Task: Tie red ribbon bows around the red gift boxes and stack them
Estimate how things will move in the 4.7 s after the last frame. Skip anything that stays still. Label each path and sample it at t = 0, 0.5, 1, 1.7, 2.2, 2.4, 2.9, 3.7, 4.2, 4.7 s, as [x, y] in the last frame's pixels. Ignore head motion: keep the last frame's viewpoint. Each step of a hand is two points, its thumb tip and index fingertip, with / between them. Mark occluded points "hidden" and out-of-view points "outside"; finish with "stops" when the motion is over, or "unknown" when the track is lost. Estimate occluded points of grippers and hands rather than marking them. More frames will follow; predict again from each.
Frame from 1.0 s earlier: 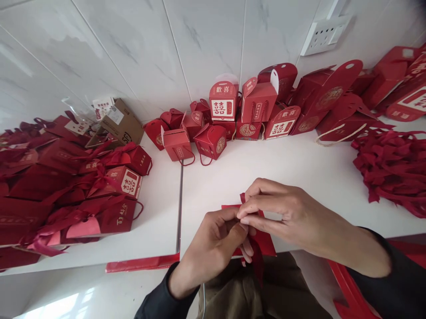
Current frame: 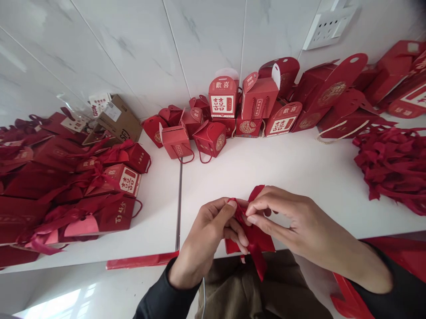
small red petal-top gift box: [253, 233] [253, 233] [246, 231] [243, 227] [239, 227] [240, 226] [243, 223] [241, 220] [244, 223] [244, 226]
left hand: [241, 200]/[252, 213] [251, 212]/[248, 209] [236, 219]/[248, 213] [232, 222]/[239, 222] [224, 232]/[234, 234] [223, 228]/[232, 224] [226, 238]/[239, 240] [228, 236]/[240, 234] [237, 241]/[252, 243] [226, 244]/[233, 245]
right hand: [252, 213]/[250, 220] [257, 214]/[244, 197] [250, 217]/[244, 207] [245, 210]/[244, 219] [253, 200]/[252, 206] [243, 203]/[245, 205] [245, 194]/[242, 200] [243, 191]/[244, 196] [239, 190]/[242, 198] [256, 198]/[251, 195]

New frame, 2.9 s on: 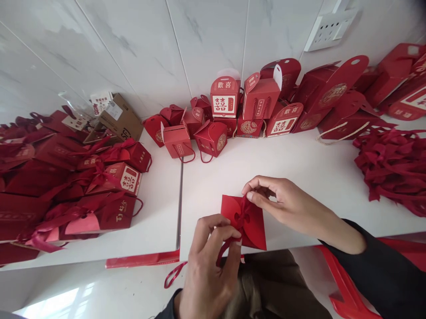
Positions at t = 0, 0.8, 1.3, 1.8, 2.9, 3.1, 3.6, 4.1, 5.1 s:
small red petal-top gift box: [244, 222] [242, 220] [245, 222] [245, 225] [245, 226] [246, 226] [245, 225] [251, 228] [250, 228]
red satin ribbon: [242, 217] [242, 212] [245, 214] [244, 216] [246, 220] [249, 211] [246, 217] [251, 221] [249, 222]
left hand: [227, 237]/[240, 239] [229, 235]/[241, 233] [238, 240]/[252, 242] [227, 243]/[234, 244] [224, 202]/[234, 186] [240, 203]/[248, 199] [231, 198]/[234, 199] [224, 199]/[224, 197] [234, 207]/[242, 207]
right hand: [246, 193]/[243, 199] [244, 191]/[245, 195] [240, 190]/[243, 198] [257, 197]/[252, 194] [260, 229]/[257, 234] [243, 238]/[234, 224] [255, 238]/[256, 246] [276, 220]/[269, 217] [279, 240]/[277, 244]

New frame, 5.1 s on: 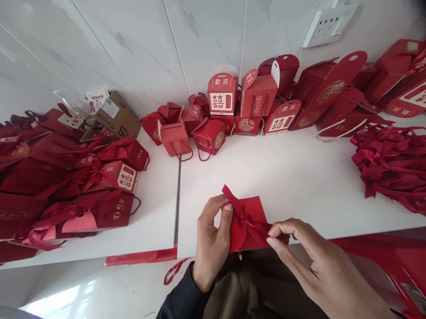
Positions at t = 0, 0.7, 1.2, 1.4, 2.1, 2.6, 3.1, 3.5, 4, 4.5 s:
left hand: [231, 205]/[239, 205] [223, 199]/[233, 205] [212, 202]/[223, 200] [222, 208]/[223, 207] [224, 211]/[225, 205] [227, 209]/[229, 207] [237, 215]/[237, 207] [236, 214]/[237, 209] [236, 216]/[237, 204] [225, 204]/[234, 205]
right hand: [274, 237]/[273, 241] [274, 236]/[270, 231] [269, 235]/[265, 225] [267, 235]/[256, 224] [274, 221]/[274, 227] [278, 213]/[281, 222] [286, 208]/[289, 215] [274, 237]/[282, 229] [272, 237]/[272, 222] [278, 232]/[280, 233]

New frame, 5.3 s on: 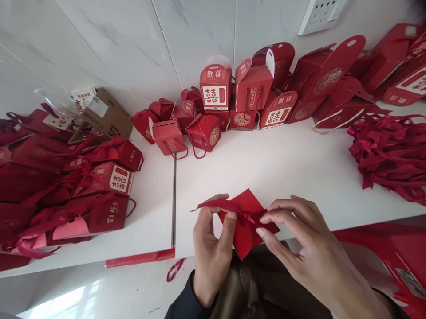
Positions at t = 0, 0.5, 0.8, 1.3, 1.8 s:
left hand: [230, 212]/[232, 206] [221, 211]/[227, 201] [216, 211]/[223, 209] [251, 260]/[213, 211] [231, 227]/[230, 208]
right hand: [263, 228]/[263, 223] [269, 222]/[269, 226] [273, 223]/[271, 222] [284, 221]/[276, 203] [270, 212]/[267, 205]

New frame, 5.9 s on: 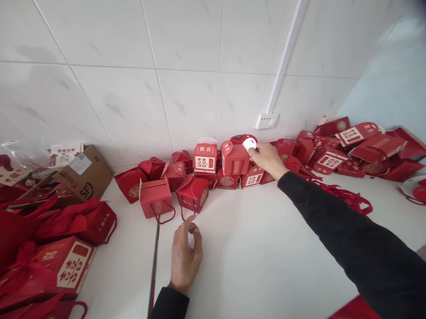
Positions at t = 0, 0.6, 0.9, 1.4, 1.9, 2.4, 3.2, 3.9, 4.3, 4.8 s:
red gift box with rounded flaps and cord handles: [237, 157] [231, 247] [231, 247] [231, 247] [231, 247] [235, 248] [234, 277] [233, 278] [234, 278] [238, 276]
red satin ribbon: hidden hidden hidden [272, 249] [277, 302] [295, 260] [280, 276] [278, 284] stops
left hand: [194, 228]/[194, 217] [196, 226]/[189, 215] [195, 232]/[188, 222] [285, 270]/[305, 282] outside [244, 265]/[237, 238] [234, 294]/[244, 270] [236, 276]/[245, 265] [236, 274]/[246, 265] [242, 273]/[250, 268]
right hand: [245, 145]/[247, 146] [279, 222]/[272, 228] [326, 207]/[332, 209] [312, 277]/[303, 284] [295, 292]/[280, 297] [284, 233]/[292, 250] [266, 255]/[272, 278] [259, 259]/[265, 283] [259, 260]/[264, 282] [261, 259]/[268, 281]

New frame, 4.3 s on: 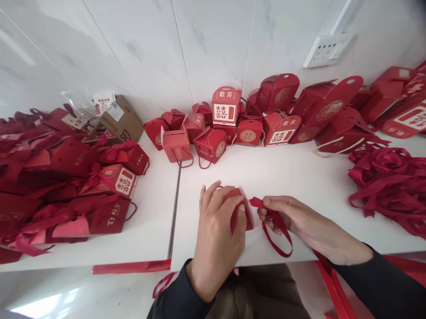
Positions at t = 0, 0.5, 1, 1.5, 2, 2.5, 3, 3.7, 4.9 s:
red satin ribbon: [275, 220] [277, 221] [252, 221] hidden hidden hidden [224, 207] [230, 205] [237, 195]
left hand: [236, 206]/[247, 202] [241, 206]/[250, 204] [228, 206]/[236, 208] [207, 219]/[200, 202] [208, 218]/[200, 202] [197, 203]/[202, 214] [147, 216]/[151, 224] [214, 204]/[217, 205] [231, 188]/[233, 212]
right hand: [261, 200]/[262, 217] [263, 199]/[266, 217] [245, 199]/[238, 192] [221, 203]/[221, 210] [220, 205]/[222, 213] [219, 200]/[216, 198] [268, 238]/[272, 257] [249, 198]/[250, 211] [245, 191]/[242, 182]

